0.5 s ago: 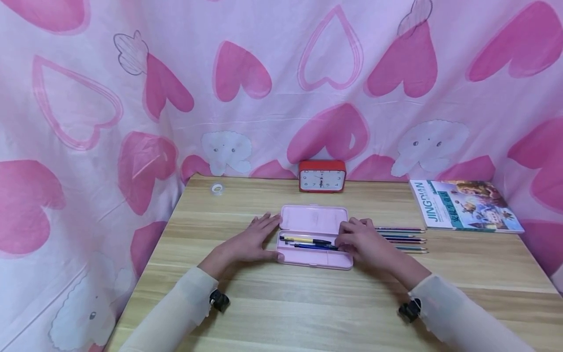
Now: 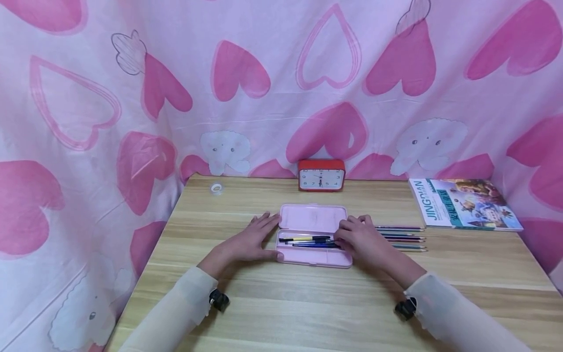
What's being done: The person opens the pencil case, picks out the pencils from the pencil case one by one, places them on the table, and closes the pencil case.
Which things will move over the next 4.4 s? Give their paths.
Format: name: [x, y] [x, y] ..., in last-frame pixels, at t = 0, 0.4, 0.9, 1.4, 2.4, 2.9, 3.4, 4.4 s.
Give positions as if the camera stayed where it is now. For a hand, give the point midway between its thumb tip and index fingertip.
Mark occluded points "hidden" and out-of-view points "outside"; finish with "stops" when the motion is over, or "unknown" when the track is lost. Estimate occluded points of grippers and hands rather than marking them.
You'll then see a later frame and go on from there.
right hand: [336, 247] [336, 249] [332, 248] [333, 247] [340, 227] [343, 221] stops

